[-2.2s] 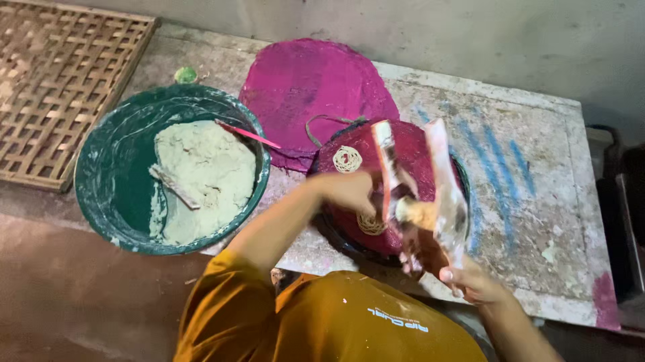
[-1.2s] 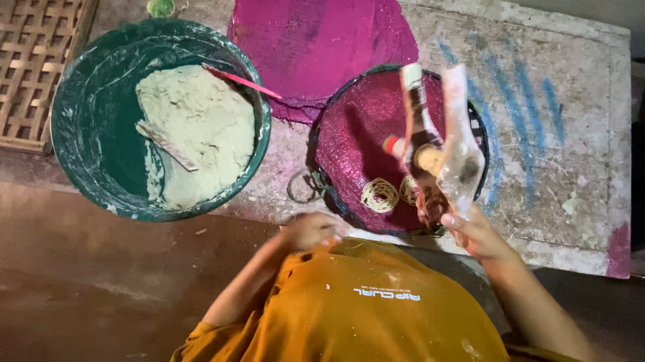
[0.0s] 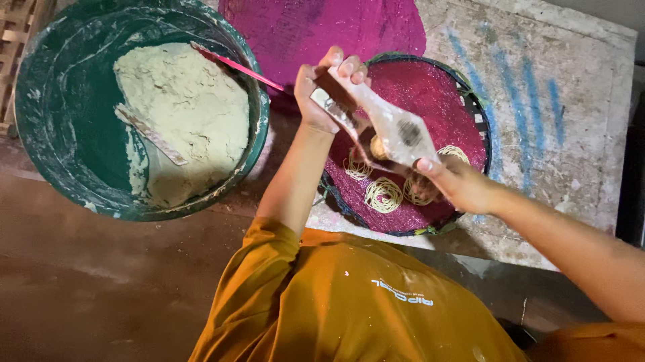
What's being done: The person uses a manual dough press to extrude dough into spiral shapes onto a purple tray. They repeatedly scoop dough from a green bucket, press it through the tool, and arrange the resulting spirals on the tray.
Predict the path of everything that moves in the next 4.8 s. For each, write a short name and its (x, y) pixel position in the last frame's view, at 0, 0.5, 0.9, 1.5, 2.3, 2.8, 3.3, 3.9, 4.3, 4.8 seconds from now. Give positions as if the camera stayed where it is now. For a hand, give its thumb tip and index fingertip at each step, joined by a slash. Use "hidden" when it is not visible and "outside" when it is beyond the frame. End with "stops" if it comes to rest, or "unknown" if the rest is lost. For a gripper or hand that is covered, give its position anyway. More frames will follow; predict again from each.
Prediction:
wooden dough press: (395, 136) (404, 130) (414, 117) (396, 100) (383, 80) (394, 70) (420, 145) (443, 136) (444, 134) (451, 123)
left hand: (318, 70)/(334, 68) (332, 58)/(368, 70) (344, 151)/(343, 118) (309, 24)/(335, 23) (303, 17)/(316, 22) (338, 59)/(340, 62) (339, 55)/(385, 57) (375, 52)/(387, 81) (380, 49)/(392, 74) (398, 115)/(401, 111)
right hand: (424, 162)/(420, 191) (430, 158)/(422, 182) (432, 148)/(420, 152) (432, 113)/(420, 150) (412, 98)/(419, 131) (420, 90)/(414, 111) (457, 159)/(439, 189) (470, 156)/(466, 181) (472, 149)/(467, 175) (475, 147)/(464, 158)

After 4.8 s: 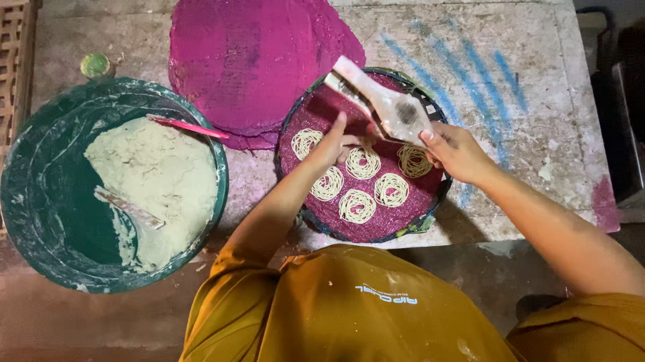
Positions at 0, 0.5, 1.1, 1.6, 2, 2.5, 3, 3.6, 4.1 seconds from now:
wooden dough press: (397, 117) (414, 118) (410, 98) (426, 96) (449, 81) (323, 247) outside outside outside
dough-covered flat spatula: (130, 207) (130, 207) (130, 207) (130, 207) (130, 207) (130, 207) (130, 207) (130, 207) (93, 176)
left hand: (350, 123)/(356, 118) (330, 52)/(358, 68) (334, 42)/(354, 60) (356, 49)/(386, 55) (391, 98)/(382, 86) (356, 280)/(380, 256) (164, 330)/(173, 318) (23, 267)/(23, 257) (23, 246)/outside
right hand: (425, 133)/(422, 145) (449, 125)/(450, 159) (440, 108)/(439, 122) (454, 106)/(455, 126) (470, 103)/(470, 124) (402, 268)/(417, 203) outside/(251, 347) (14, 200)/outside (122, 180)/(129, 175)

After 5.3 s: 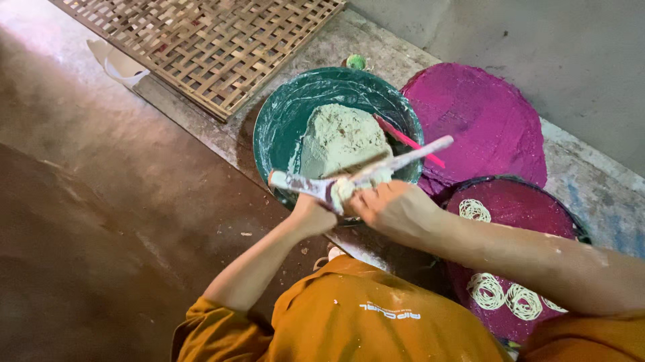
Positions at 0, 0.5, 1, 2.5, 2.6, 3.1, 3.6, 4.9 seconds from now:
wooden dough press: (338, 189) (302, 146) (307, 137) (277, 150) (267, 141) (226, 118) (427, 233) (610, 348)
black lattice tray: (516, 256) (516, 256) (516, 256) (516, 256) (516, 256) (516, 256) (516, 256) (517, 275)
dark pink mesh mat: (514, 256) (514, 256) (514, 256) (514, 256) (514, 256) (514, 256) (514, 256) (514, 274)
dough-covered flat spatula: (363, 191) (341, 188) (347, 176) (307, 178) (304, 189) (307, 162) hidden (324, 184)
left hand: (347, 203)/(354, 176) (320, 159)/(295, 120) (313, 149)/(282, 109) (285, 157)/(260, 122) (279, 152)/(262, 120) (252, 122)/(222, 97) (395, 261)/(407, 221) (459, 196)/(466, 190)
right hand: (374, 204)/(371, 196) (365, 207)/(354, 184) (376, 200)/(364, 179) (328, 198)/(314, 174) (336, 203)/(322, 180) (334, 189)/(321, 178) (541, 228)/(526, 145) outside

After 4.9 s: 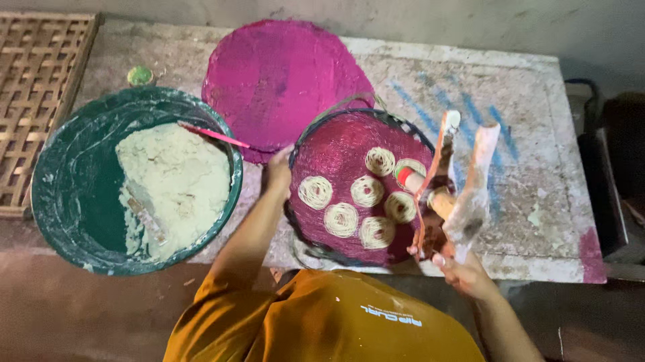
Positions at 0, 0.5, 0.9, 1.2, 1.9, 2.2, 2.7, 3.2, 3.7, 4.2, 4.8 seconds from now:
wooden dough press: (448, 201) (389, 190) (364, 200) (350, 172) (356, 165) (366, 167) (369, 164) (296, 180) (301, 177) (320, 164) (319, 165)
left hand: (289, 148)/(295, 138) (296, 224)/(264, 198) (301, 143)/(334, 130) (288, 121)/(301, 125) (298, 119)/(307, 123) (322, 134)/(343, 157) (311, 182)/(311, 158) (218, 141)/(243, 151) (224, 137)/(245, 149) (281, 154)/(301, 156) (261, 123)/(288, 121)
right hand: (438, 256)/(445, 258) (407, 235)/(397, 217) (418, 217)/(396, 244) (389, 197)/(392, 226) (393, 186)/(403, 209) (394, 185)/(396, 202) (400, 183)/(395, 208) (344, 184)/(360, 206) (345, 179)/(362, 203) (353, 171)/(354, 178) (367, 160)/(369, 188)

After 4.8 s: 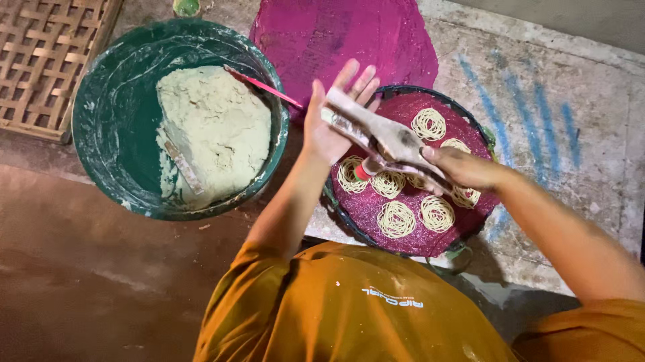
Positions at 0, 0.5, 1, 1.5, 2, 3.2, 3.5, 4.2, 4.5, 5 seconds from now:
wooden dough press: (391, 146) (390, 118) (395, 104) (408, 91) (543, 149) (519, 223) stops
black lattice tray: (409, 172) (409, 172) (409, 172) (409, 172) (411, 181) (416, 186) (421, 187) (442, 179) stops
dark pink mesh mat: (414, 174) (414, 174) (414, 174) (414, 174) (411, 182) (401, 178) (400, 176) (395, 166) (411, 153) (589, 107)
left hand: (324, 85)/(354, 88) (319, 57)/(336, 77) (322, 50)/(337, 68) (360, 85)/(368, 94) (324, 164)/(326, 146) (344, 142)/(332, 128) (351, 136)/(343, 124) (337, 174)/(332, 161) (362, 147)/(362, 137) (567, 77)/(572, 69)
right hand: (431, 146)/(422, 175) (419, 123)/(419, 137) (421, 111)/(431, 131) (428, 108)/(430, 123) (540, 183)/(535, 187) (485, 173)/(492, 159) (479, 158)/(489, 149) (470, 147)/(475, 140) (505, 126)/(508, 124) outside

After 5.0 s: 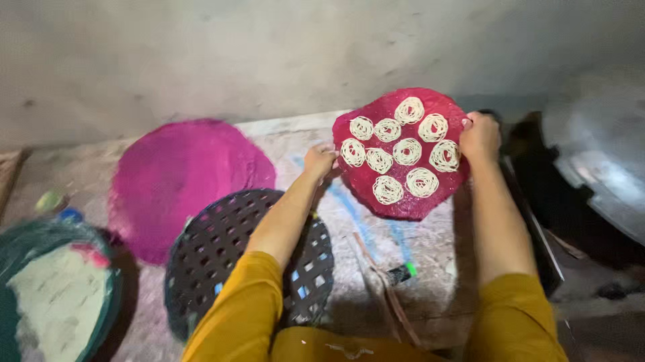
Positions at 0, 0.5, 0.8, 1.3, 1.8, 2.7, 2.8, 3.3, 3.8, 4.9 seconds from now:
wooden dough press: (388, 280) (388, 280) (388, 280) (388, 280) (388, 280) (388, 280) (383, 278) (400, 271) outside outside
black lattice tray: (250, 269) (262, 269) (255, 266) (264, 264) (250, 271) (250, 261) stops
purple mesh mat: (190, 186) (190, 186) (190, 186) (191, 174) (175, 181) (231, 269) (232, 266) (252, 262) (245, 250) (245, 250)
left hand: (341, 147)/(343, 140) (212, 213)/(203, 205) (183, 247)/(173, 239) (157, 237)/(163, 226) (126, 202)/(120, 199) (260, 294)/(259, 285) (265, 286)/(264, 278) (291, 285)/(278, 244) outside outside
right hand: (463, 113)/(468, 110) (415, 277)/(417, 257) (380, 296)/(384, 275) (326, 300)/(342, 269) (284, 335)/(289, 313) (379, 319)/(409, 305) (375, 324)/(411, 303) (386, 318)/(406, 310) outside (6, 321)/(12, 309)

